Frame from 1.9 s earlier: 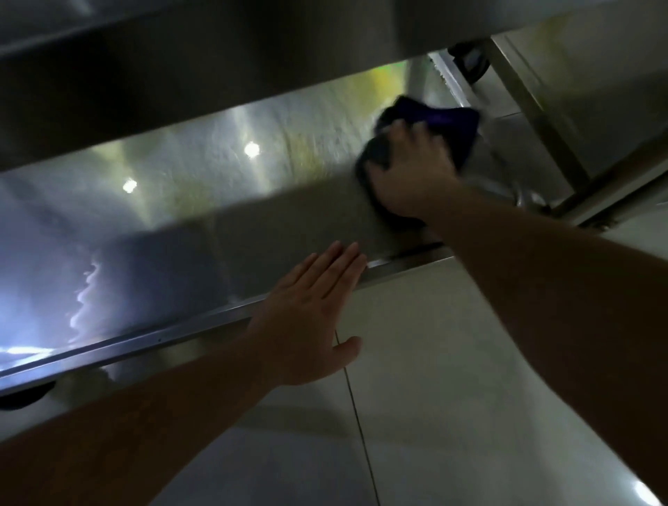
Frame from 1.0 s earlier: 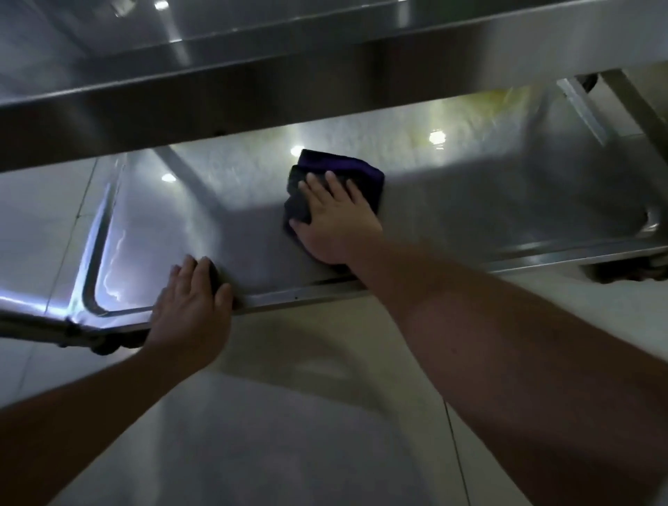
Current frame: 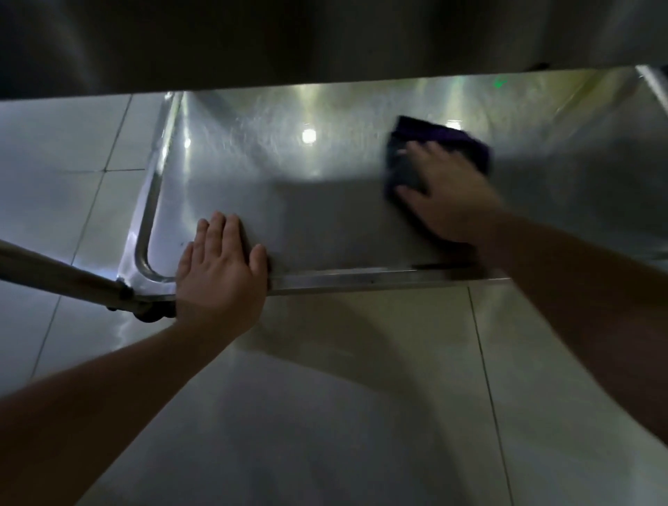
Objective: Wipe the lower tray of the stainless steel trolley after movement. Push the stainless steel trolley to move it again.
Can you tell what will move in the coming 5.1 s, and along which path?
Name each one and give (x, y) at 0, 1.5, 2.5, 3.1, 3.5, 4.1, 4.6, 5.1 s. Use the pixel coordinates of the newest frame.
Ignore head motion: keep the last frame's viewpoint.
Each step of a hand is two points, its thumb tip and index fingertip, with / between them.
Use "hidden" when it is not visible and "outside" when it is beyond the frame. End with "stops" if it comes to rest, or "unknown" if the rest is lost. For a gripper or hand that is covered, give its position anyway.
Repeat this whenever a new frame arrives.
purple and gray cleaning cloth: (436, 172) (505, 230) (218, 245) (409, 250) (547, 449) hidden hidden hidden
left hand: (254, 243)/(226, 212) (403, 266)/(373, 221) (169, 252)/(165, 238) (285, 271)/(263, 235) (382, 453)/(331, 384) unknown
right hand: (400, 187)/(415, 147) (478, 256)/(469, 210) (191, 298)/(172, 246) (410, 297)/(377, 252) (594, 466)/(537, 420) unknown

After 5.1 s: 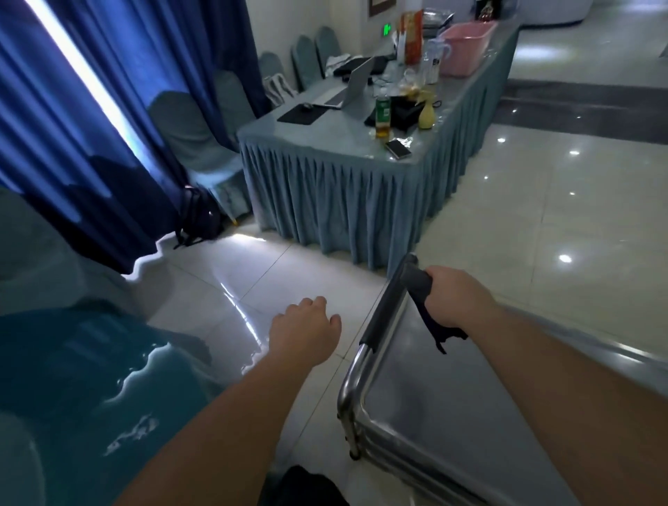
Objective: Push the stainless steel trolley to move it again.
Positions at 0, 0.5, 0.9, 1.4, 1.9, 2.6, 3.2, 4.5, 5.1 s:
purple and gray cleaning cloth: (426, 303) (432, 255) (454, 283) (428, 245) (383, 189) (473, 175) (588, 208) outside (606, 294)
left hand: (334, 312)/(322, 307) (379, 244)/(376, 241) (406, 243)/(400, 246) (390, 225)/(389, 226) (351, 165)/(351, 168) (444, 147)/(445, 150) (583, 172)/(586, 178) outside (660, 307)/(661, 324)
right hand: (433, 292)/(425, 289) (441, 254)/(438, 250) (465, 287)/(457, 280) (437, 247)/(433, 243) (391, 186)/(389, 185) (480, 173)/(480, 175) (588, 208)/(595, 210) (655, 278)/(667, 295) (594, 277)/(597, 296)

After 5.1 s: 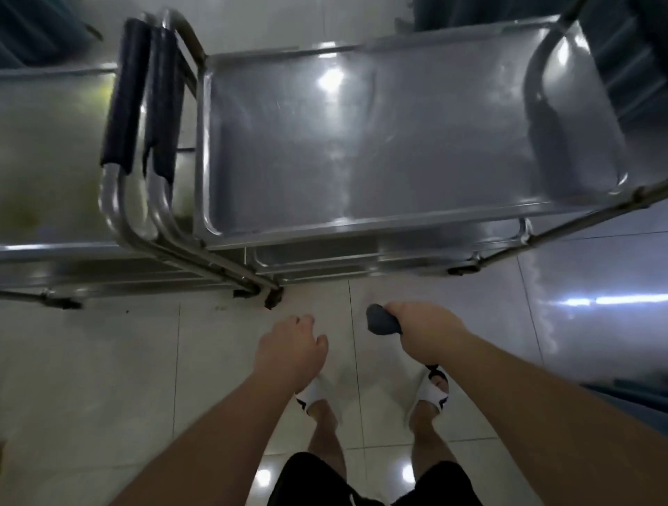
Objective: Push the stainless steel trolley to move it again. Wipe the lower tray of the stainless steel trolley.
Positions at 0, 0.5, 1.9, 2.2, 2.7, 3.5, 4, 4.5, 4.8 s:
purple and gray cleaning cloth: (384, 320) (384, 299) (279, 250) (290, 269) (295, 267) (295, 256) (291, 237) (310, 249) (289, 230)
left hand: (322, 331)/(310, 321) (349, 318)/(339, 310) (275, 292)/(271, 295) (275, 276)/(269, 275) (269, 272)/(273, 279) stops
right hand: (411, 339)/(391, 317) (395, 305)/(383, 298) (285, 258)/(279, 245) (283, 283)/(277, 268) (286, 284)/(283, 266) (288, 269)/(280, 253) (274, 246)/(276, 230) (299, 261)/(294, 245) (272, 237)/(272, 222)

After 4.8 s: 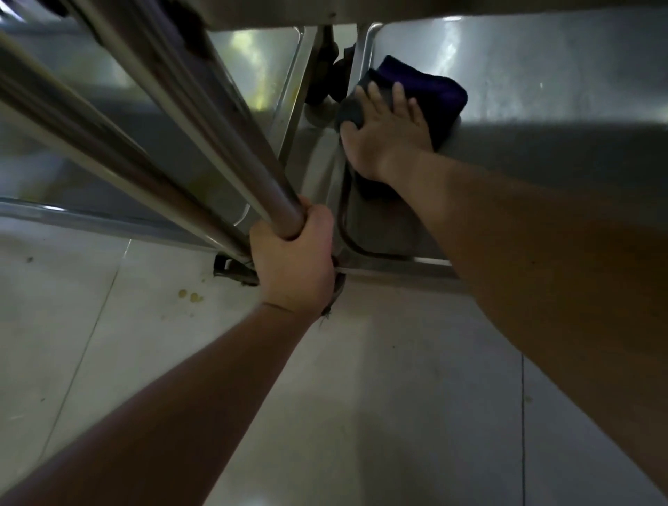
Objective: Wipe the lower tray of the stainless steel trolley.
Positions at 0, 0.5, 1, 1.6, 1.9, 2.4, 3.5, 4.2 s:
purple and gray cleaning cloth: (402, 117) (388, 220) (490, 233) outside outside outside outside outside
left hand: (316, 208)/(312, 229) (316, 205)/(324, 225) (352, 282)/(308, 266) (575, 354)/(586, 274) (654, 370)/outside outside outside outside
right hand: (348, 123)/(358, 90) (356, 276)/(337, 221) (457, 286)/(435, 233) outside/(666, 252) outside outside outside outside

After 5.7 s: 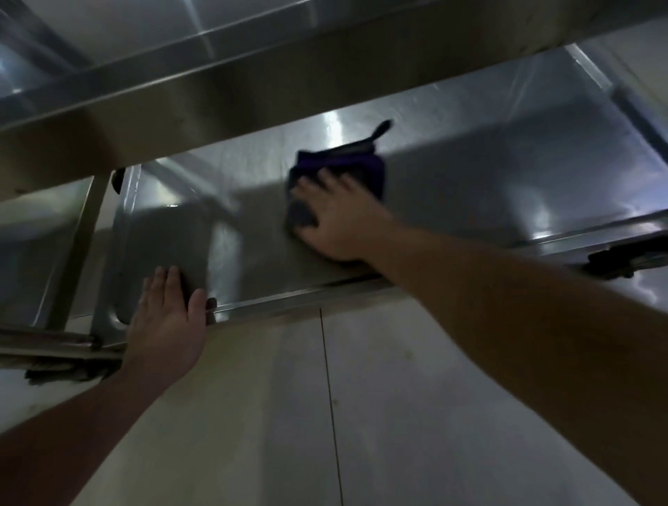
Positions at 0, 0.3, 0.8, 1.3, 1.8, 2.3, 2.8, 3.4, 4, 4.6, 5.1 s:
purple and gray cleaning cloth: (336, 193) (449, 199) (332, 228) (401, 146) (322, 224) (206, 245) (330, 218) (272, 271) (408, 256) (438, 475) hidden
left hand: (197, 288)/(169, 271) (201, 292)/(174, 274) (201, 295)/(176, 277) (199, 294)/(169, 272) (189, 289)/(170, 268) (142, 278)/(145, 261) (138, 280)/(129, 266) (149, 278)/(135, 267) (286, 308)/(275, 266) (323, 480)/(312, 426) unknown
right hand: (298, 227)/(297, 188) (414, 233)/(406, 191) (296, 267)/(294, 222) (345, 157)/(378, 127) (301, 265)/(292, 221) (178, 286)/(175, 241) (280, 235)/(307, 195) (269, 322)/(241, 276) (411, 290)/(369, 248) (458, 452)/(428, 456) unknown

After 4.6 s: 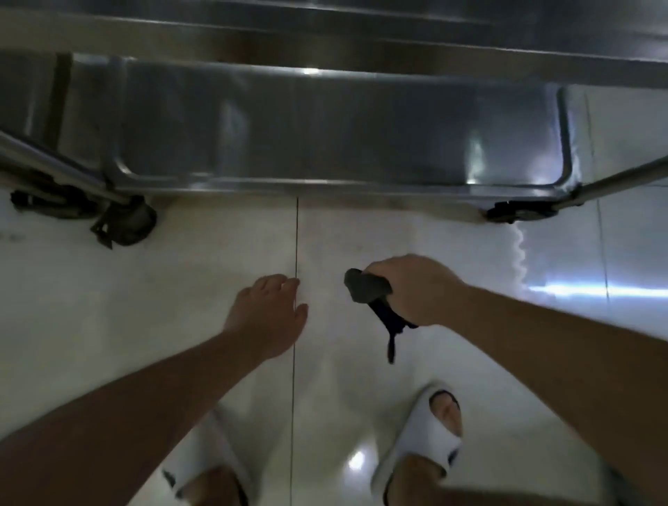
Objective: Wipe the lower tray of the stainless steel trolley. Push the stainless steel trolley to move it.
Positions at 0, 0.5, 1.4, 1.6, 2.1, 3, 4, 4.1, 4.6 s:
purple and gray cleaning cloth: (378, 298) (339, 472) hidden hidden hidden hidden hidden hidden hidden
left hand: (304, 301)/(295, 275) outside/(170, 467) unknown
right hand: (393, 288)/(374, 290) outside/(340, 422) unknown

